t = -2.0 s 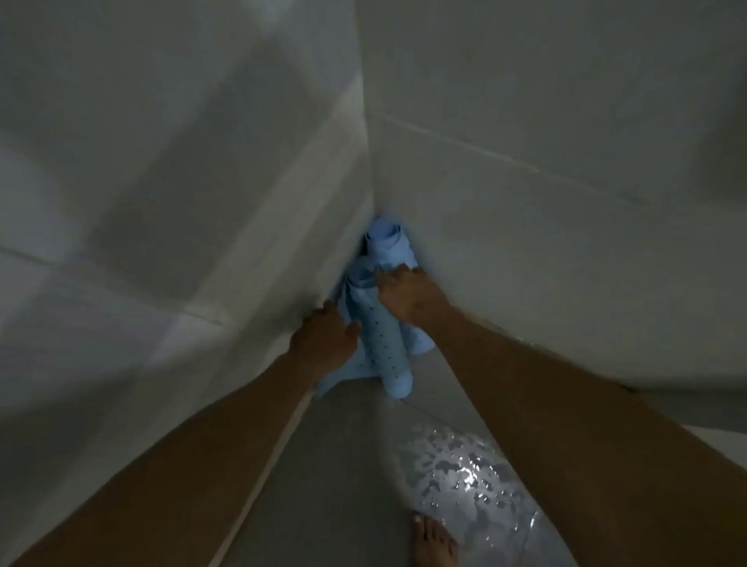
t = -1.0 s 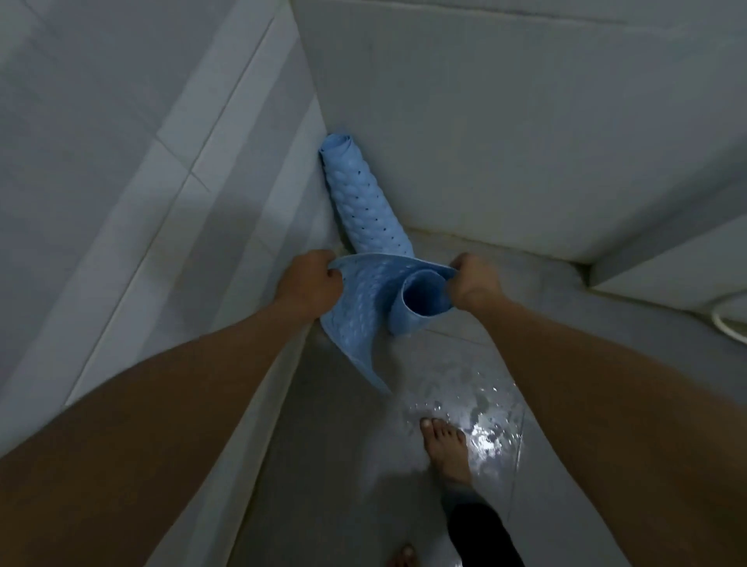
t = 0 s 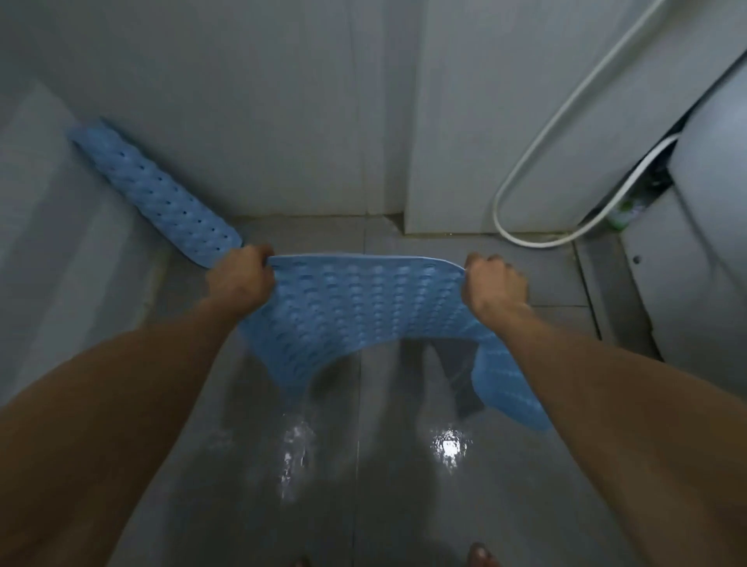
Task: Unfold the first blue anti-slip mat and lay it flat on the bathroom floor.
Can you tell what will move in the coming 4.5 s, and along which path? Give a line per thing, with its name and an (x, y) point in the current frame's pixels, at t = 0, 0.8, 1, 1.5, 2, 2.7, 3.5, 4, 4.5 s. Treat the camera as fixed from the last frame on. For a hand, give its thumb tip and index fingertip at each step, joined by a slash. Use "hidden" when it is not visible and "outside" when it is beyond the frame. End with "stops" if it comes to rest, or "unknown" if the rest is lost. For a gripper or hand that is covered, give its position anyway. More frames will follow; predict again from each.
blue anti-slip mat: (379, 304) (379, 311) (389, 282) (384, 313) (389, 338) (404, 348) stops
left hand: (266, 268)/(271, 266) (256, 239)/(254, 231) (227, 208)/(228, 193) (267, 311)/(277, 304) (295, 390)/(300, 374) (345, 332)/(334, 311) (343, 364)/(331, 337) (331, 311)/(320, 290) (331, 303)/(321, 283)
right hand: (476, 284)/(475, 268) (507, 271)/(526, 253) (560, 211)/(566, 193) (513, 313)/(507, 310) (488, 383)/(485, 381) (420, 332)/(427, 312) (422, 361)/(432, 339) (356, 305)/(363, 285) (346, 300)/(357, 280)

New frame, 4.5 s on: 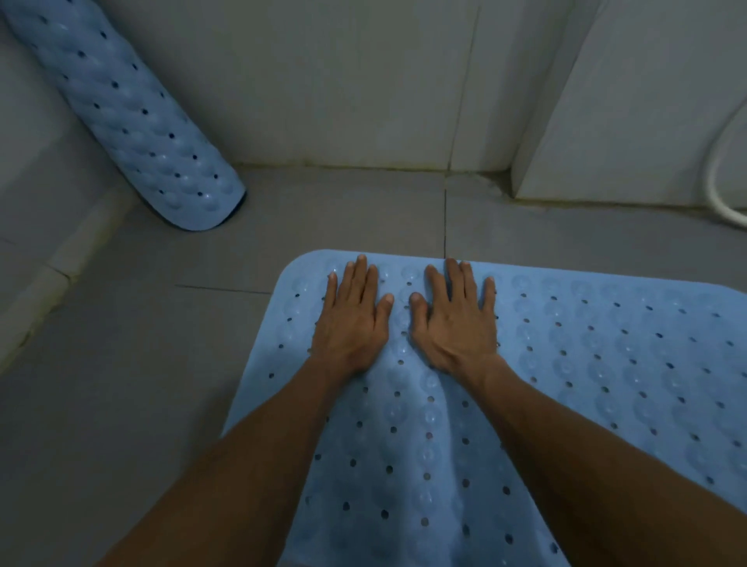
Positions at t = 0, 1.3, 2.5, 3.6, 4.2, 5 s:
left hand: (387, 296)/(369, 263) (383, 299)/(360, 268) (563, 298)/(528, 259) (634, 318)/(599, 274) (633, 320)/(594, 280) (499, 402)/(468, 345)
right hand: (417, 294)/(434, 262) (420, 289)/(440, 256) (669, 315)/(668, 277) (673, 321)/(685, 289) (673, 321)/(684, 286) (589, 392)/(610, 346)

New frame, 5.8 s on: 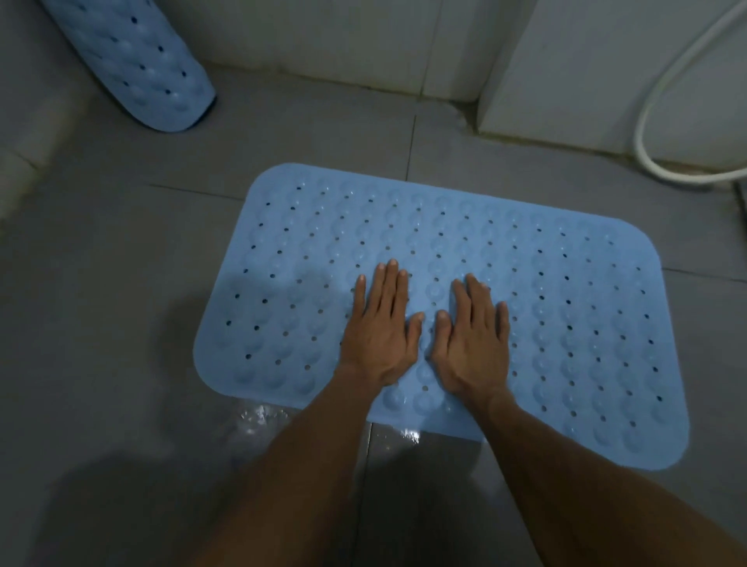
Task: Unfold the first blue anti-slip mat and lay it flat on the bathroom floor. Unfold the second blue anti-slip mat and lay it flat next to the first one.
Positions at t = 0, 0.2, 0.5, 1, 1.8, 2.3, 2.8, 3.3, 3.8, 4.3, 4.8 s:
blue anti-slip mat: (134, 58) (134, 58) (134, 58) (134, 58) (134, 58) (134, 58) (134, 58) (134, 58) outside outside (254, 31)
left hand: (417, 312)/(397, 272) (417, 311)/(398, 271) (413, 312)/(398, 273) (417, 315)/(399, 274) (411, 311)/(400, 267) (305, 101)/(283, 14) outside outside outside outside outside
right hand: (444, 313)/(464, 281) (445, 312)/(463, 282) (445, 312)/(463, 284) (443, 315)/(462, 284) (446, 311)/(465, 280) (399, 143)/(428, 116) outside outside outside outside outside

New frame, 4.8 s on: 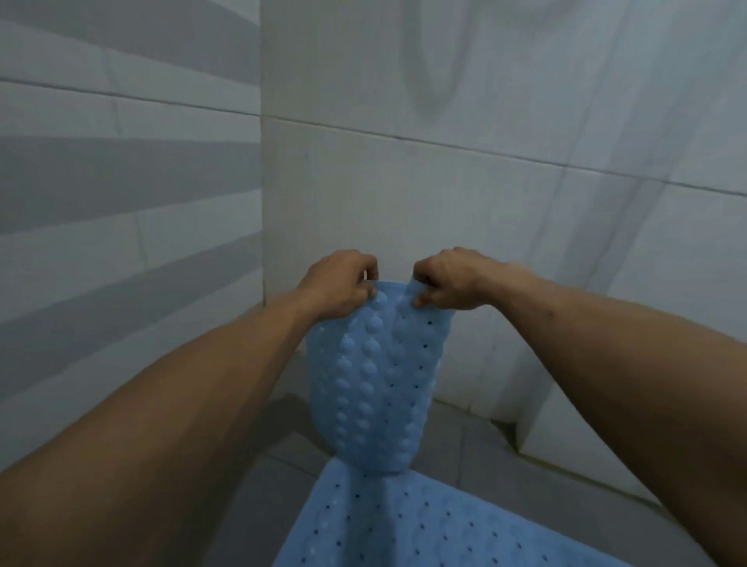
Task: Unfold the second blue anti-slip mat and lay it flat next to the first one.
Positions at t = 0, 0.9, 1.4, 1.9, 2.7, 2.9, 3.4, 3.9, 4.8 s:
blue anti-slip mat: (376, 372) (528, 544) outside outside outside outside outside outside outside
left hand: (373, 287)/(373, 281) (485, 365)/(483, 348) (376, 326)/(373, 307) (106, 369)/(109, 344) outside outside outside outside outside
right hand: (412, 300)/(422, 288) (654, 449)/(627, 407) outside/(671, 536) outside unknown

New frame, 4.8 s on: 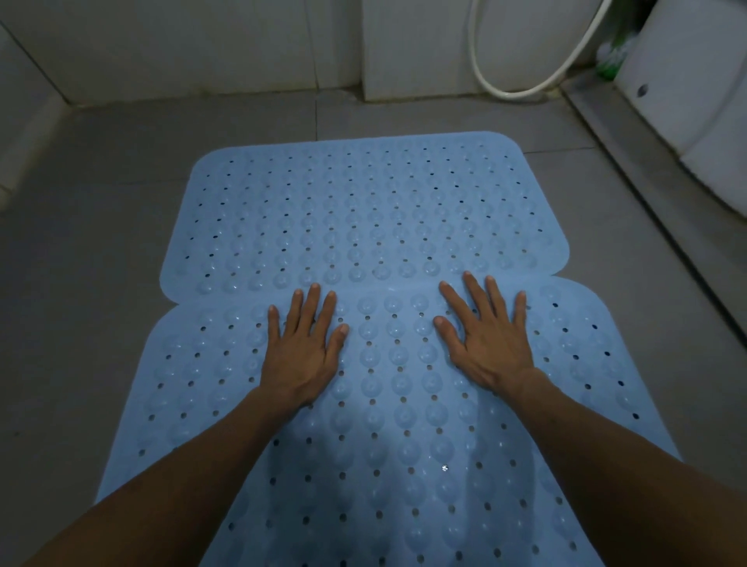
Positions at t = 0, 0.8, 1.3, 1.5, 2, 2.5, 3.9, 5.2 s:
left hand: (341, 327)/(327, 290) (336, 334)/(323, 296) (338, 327)/(325, 289) (305, 308)/(293, 264) (258, 339)/(238, 305) (255, 340)/(236, 304) (376, 324)/(348, 289) (459, 321)/(421, 288)
right hand: (440, 319)/(448, 281) (436, 321)/(443, 283) (407, 313)/(416, 276) (349, 321)/(355, 283) (294, 335)/(308, 298) (284, 334)/(311, 295) (435, 320)/(444, 281) (499, 311)/(502, 281)

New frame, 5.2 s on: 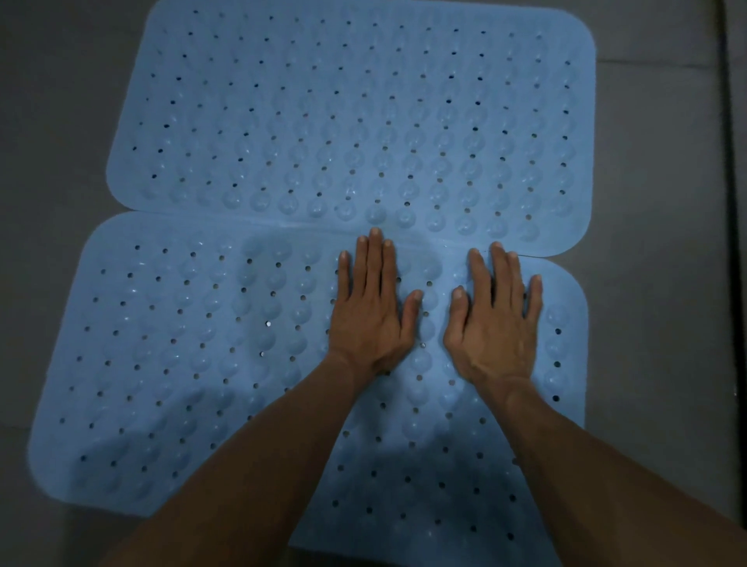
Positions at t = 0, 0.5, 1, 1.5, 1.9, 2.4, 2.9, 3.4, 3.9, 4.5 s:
left hand: (413, 291)/(383, 243) (413, 293)/(382, 246) (359, 317)/(340, 268) (249, 387)/(232, 341) (261, 400)/(242, 347) (261, 395)/(245, 344) (259, 398)/(245, 345) (226, 354)/(220, 303) unknown
right hand: (463, 290)/(483, 254) (461, 292)/(481, 255) (442, 301)/(472, 261) (277, 400)/(307, 353) (281, 414)/(318, 362) (289, 407)/(323, 361) (279, 414)/(316, 361) (302, 366)/(340, 305) unknown

